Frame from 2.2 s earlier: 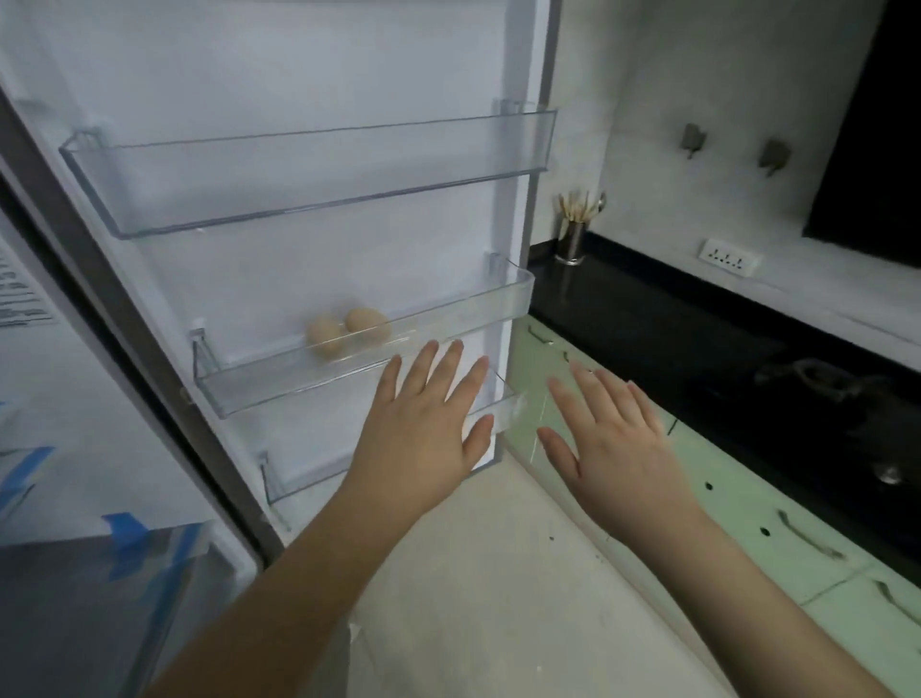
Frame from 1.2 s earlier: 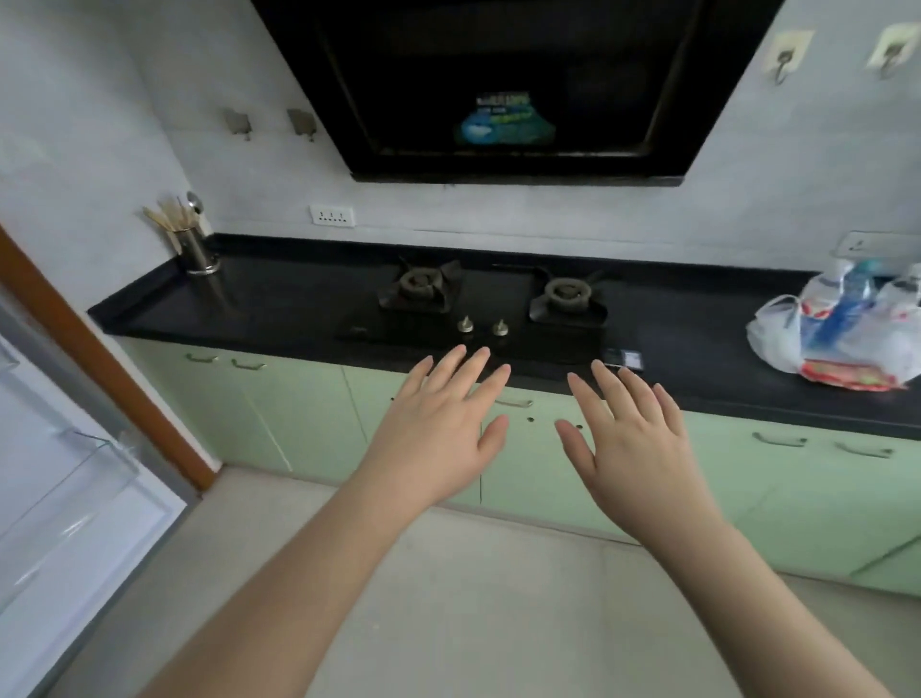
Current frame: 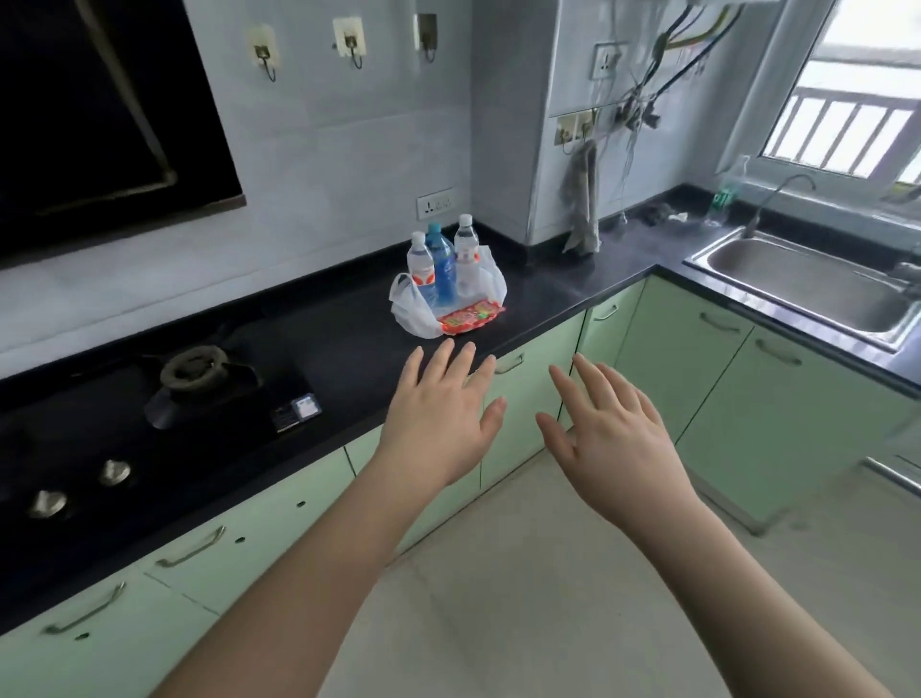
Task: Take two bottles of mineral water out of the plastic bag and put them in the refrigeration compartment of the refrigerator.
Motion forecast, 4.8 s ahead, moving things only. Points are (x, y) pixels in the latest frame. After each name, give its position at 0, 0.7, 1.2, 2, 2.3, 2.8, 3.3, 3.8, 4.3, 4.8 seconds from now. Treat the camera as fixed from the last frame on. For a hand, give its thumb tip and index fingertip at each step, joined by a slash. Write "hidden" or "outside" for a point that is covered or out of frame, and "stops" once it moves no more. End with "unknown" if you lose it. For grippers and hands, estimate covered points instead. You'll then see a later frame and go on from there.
white plastic bag: (446, 299) (446, 299) (446, 299) (446, 299) (446, 299) (453, 289) (454, 283) (455, 273) stops
left hand: (502, 393)/(492, 347) (541, 316)/(527, 293) (490, 280)/(482, 268) (491, 274)/(476, 261) (485, 282)/(466, 281) (466, 297)/(461, 297) (437, 300)/(432, 311) (434, 299)/(412, 295) (446, 285)/(418, 288) (441, 265)/(420, 273)
right hand: (542, 413)/(557, 370) (571, 320)/(577, 301) (510, 275)/(521, 280) (509, 274)/(507, 259) (496, 293)/(492, 278) (483, 302)/(477, 287) (485, 284)/(481, 290) (475, 276)/(476, 268) (462, 270)/(467, 257) (464, 267)/(470, 258)

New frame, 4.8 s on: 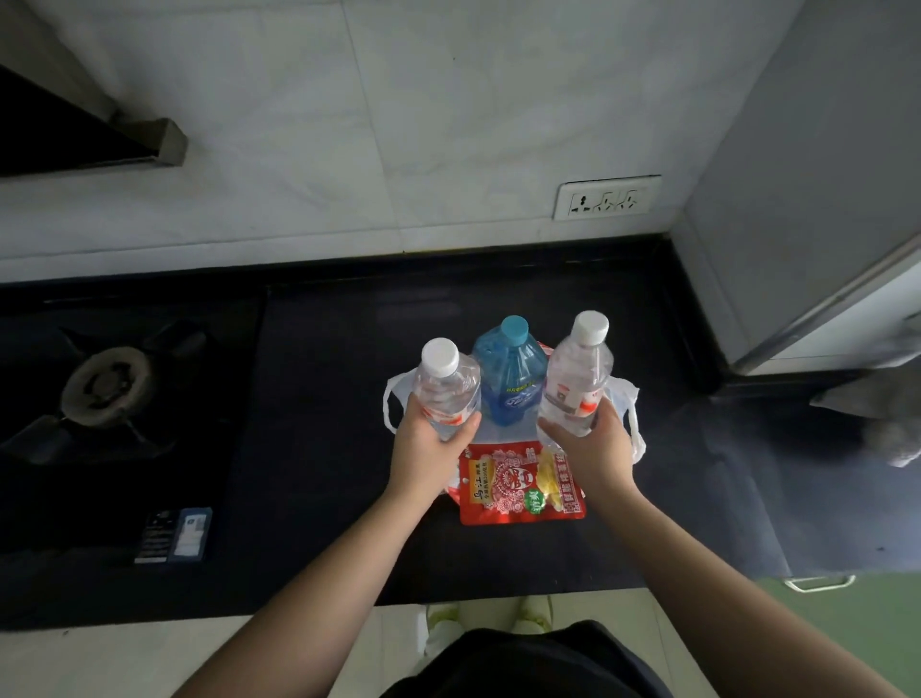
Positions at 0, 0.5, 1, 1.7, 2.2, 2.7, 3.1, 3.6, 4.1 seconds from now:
clear water bottle with red and white label: (448, 391) (395, 425) (330, 435) (302, 547) outside hidden hidden hidden hidden
clear water bottle with red and white label: (577, 377) (580, 407) (573, 432) (595, 531) outside outside hidden hidden hidden
left hand: (479, 414)/(449, 389) (427, 439)/(419, 401) (340, 416)/(416, 415) (308, 519)/(391, 472) outside unknown
right hand: (541, 414)/(570, 389) (573, 437)/(569, 417) (648, 452)/(530, 419) (694, 517)/(532, 491) outside/(605, 683) outside unknown

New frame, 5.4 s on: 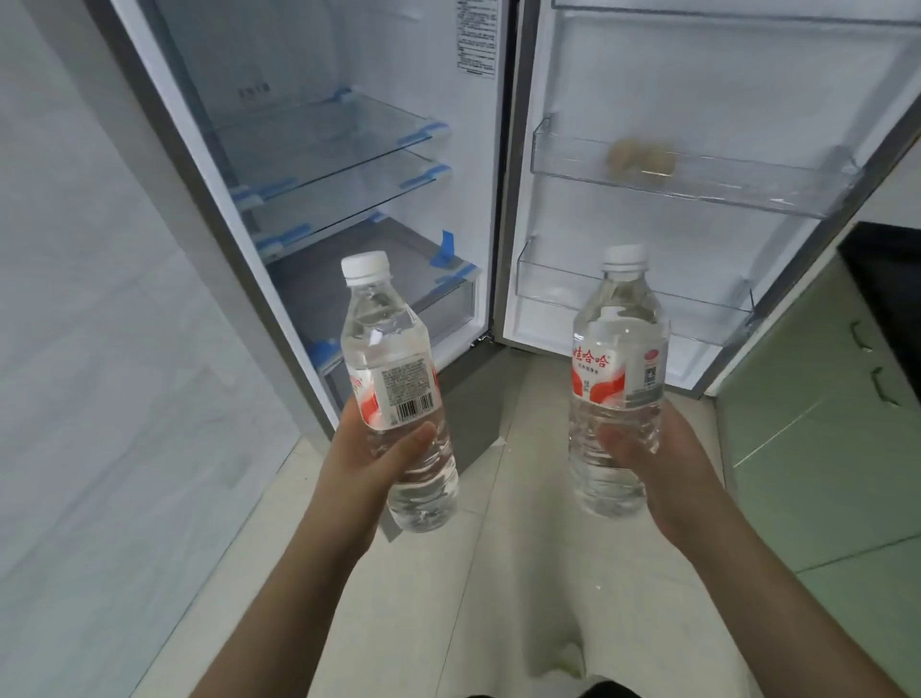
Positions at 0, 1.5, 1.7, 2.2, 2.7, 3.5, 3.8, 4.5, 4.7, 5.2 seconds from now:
clear water bottle with red and white label: (399, 394) (321, 87) (311, 77) (282, 53) (243, 67) (233, 62) (236, 58) (236, 74) stops
clear water bottle with red and white label: (617, 383) (423, 83) (391, 54) (348, 34) (321, 50) (308, 45) (309, 42) (306, 49) stops
left hand: (430, 429)/(417, 390) (356, 124)/(319, 109) (345, 114)/(305, 96) (317, 87)/(287, 66) (280, 87)/(238, 76) (266, 90)/(229, 80) (275, 105)/(253, 105) (323, 159)/(298, 126) (356, 162)/(334, 138) (455, 196)/(431, 199)
right hand: (591, 431)/(587, 413) (414, 124)/(421, 107) (382, 97)/(392, 76) (336, 78)/(343, 60) (307, 83)/(316, 67) (302, 84)/(312, 64) (306, 95)/(318, 85) (357, 151)/(355, 127) (386, 168)/(383, 155) (491, 210)/(482, 197)

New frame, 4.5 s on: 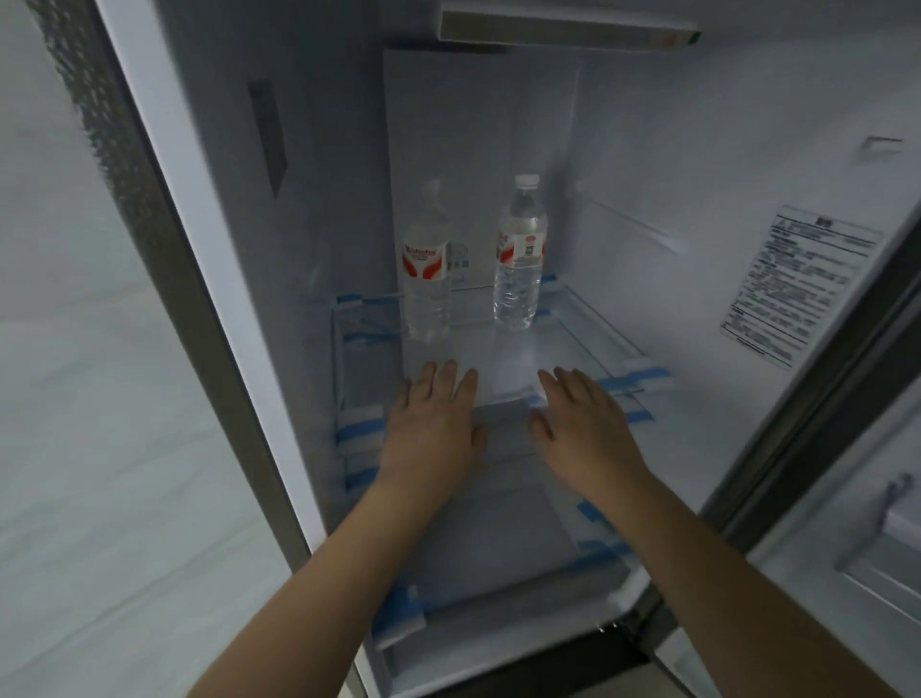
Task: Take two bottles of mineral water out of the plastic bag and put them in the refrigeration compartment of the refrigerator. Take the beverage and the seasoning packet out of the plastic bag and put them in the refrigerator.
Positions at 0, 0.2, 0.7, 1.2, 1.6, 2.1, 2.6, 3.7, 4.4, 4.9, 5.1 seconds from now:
left hand: (483, 415)/(469, 360) (525, 443)/(509, 391) (683, 633)/(626, 560) outside outside outside unknown
right hand: (533, 411)/(544, 370) (566, 465)/(569, 424) (744, 653)/(722, 579) outside outside unknown

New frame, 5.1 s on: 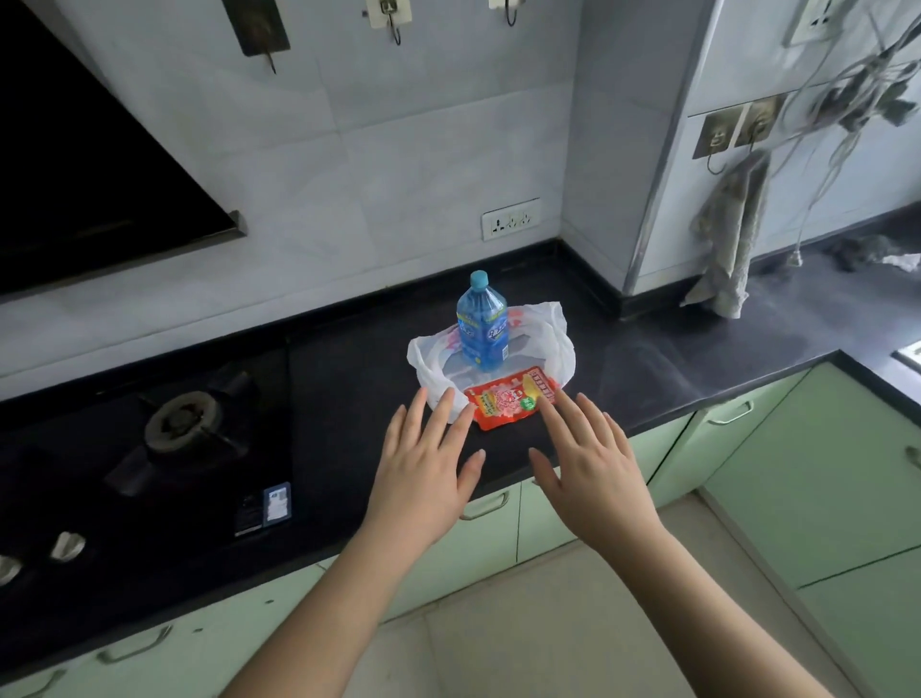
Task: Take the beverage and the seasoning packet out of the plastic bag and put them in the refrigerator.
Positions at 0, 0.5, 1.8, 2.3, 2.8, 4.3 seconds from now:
blue beverage bottle: (482, 321) (482, 321) (483, 323) (487, 318) (480, 324) (471, 292)
left hand: (477, 450)/(460, 413) (471, 387)/(458, 360) (500, 344)/(461, 315) (500, 329)/(470, 306) (482, 339)/(468, 305) (489, 308)/(457, 289)
right hand: (532, 451)/(547, 396) (505, 383)/(513, 343) (511, 337)/(506, 308) (522, 329)/(502, 316) (502, 354)/(496, 326) (514, 399)/(500, 377)

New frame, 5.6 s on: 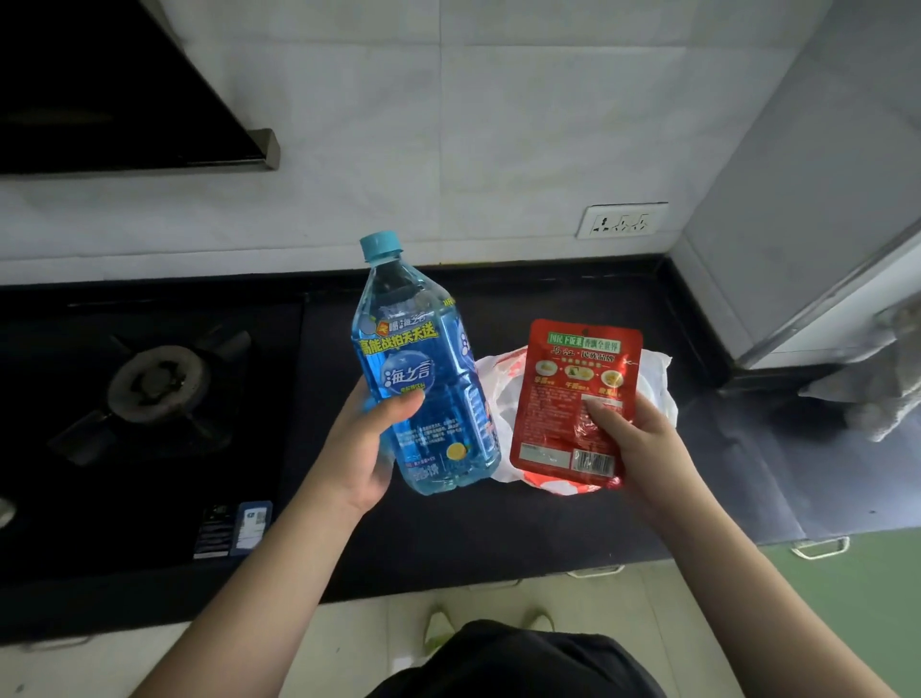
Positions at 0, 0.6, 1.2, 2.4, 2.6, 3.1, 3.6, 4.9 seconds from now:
blue beverage bottle: (422, 371) (452, 450) outside hidden hidden hidden hidden hidden
red seasoning packet: (576, 403) (671, 482) outside hidden hidden hidden hidden hidden
left hand: (432, 391)/(430, 361) (487, 496)/(436, 441) outside unknown
right hand: (591, 395)/(586, 386) (610, 435)/(602, 414) (508, 566)/(488, 532) unknown

